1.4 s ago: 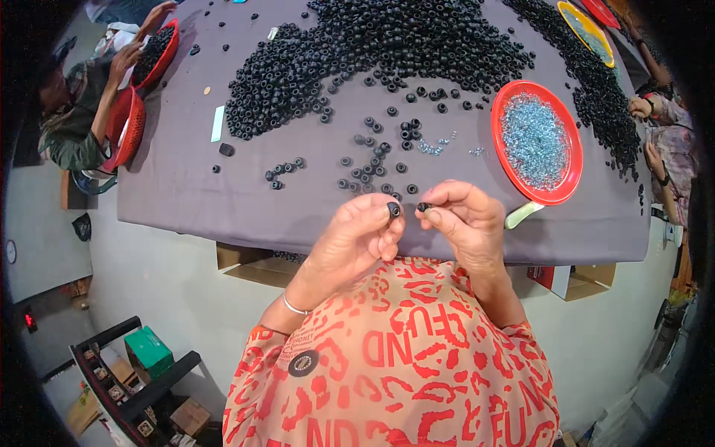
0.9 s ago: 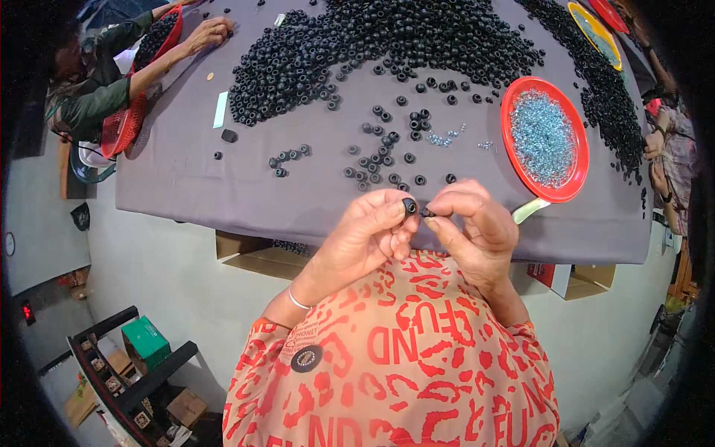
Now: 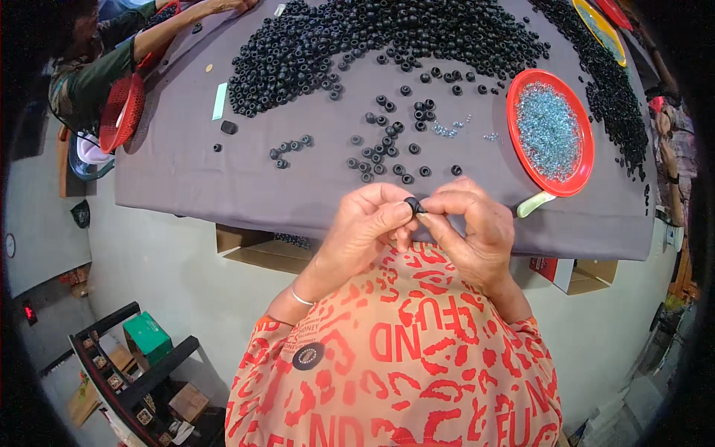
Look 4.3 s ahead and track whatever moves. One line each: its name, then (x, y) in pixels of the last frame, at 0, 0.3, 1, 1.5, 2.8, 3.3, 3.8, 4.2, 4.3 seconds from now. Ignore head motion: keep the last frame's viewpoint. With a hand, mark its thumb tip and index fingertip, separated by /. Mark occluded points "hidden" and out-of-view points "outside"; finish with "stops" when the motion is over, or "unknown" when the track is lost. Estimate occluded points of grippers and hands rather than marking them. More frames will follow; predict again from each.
black ring-shaped plastic bead: (411, 206) (406, 211) (402, 251) (399, 255) hidden (311, 159) stops
left hand: (400, 203)/(410, 202) (398, 209)/(404, 211) (395, 244)/(400, 251) (393, 252)/(400, 258) (351, 169)/(345, 157) (373, 176)/(366, 160) (381, 186)/(370, 172) (371, 172)/(368, 164) (375, 175)/(376, 174)
right hand: (426, 211)/(434, 203) (423, 221)/(425, 208) (407, 262)/(402, 246) (402, 264)/(402, 252) (446, 132)/(445, 124) (420, 136)/(417, 129) (403, 140)/(398, 131) (405, 168)/(402, 152) (406, 184)/(403, 167)

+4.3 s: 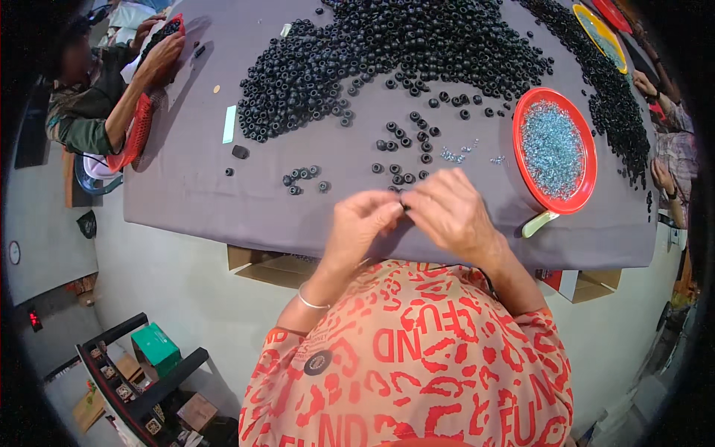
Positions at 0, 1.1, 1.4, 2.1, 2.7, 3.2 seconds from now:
black ring-shaped plastic bead: (401, 205) (391, 229) (391, 227) (400, 211) (413, 221) (419, 249)
tiny silver metal piece: hidden hidden hidden (428, 197) (424, 226) hidden
left hand: (387, 203)/(388, 201) (382, 230)/(388, 228) (383, 229)/(388, 226) (387, 210)/(399, 206) (401, 218)/(414, 217) (406, 243)/(414, 244)
right hand: (416, 212)/(414, 197) (446, 188)/(449, 185) (453, 147)/(457, 145) (435, 196)/(434, 187) (430, 231)/(431, 220) (422, 258)/(421, 243)

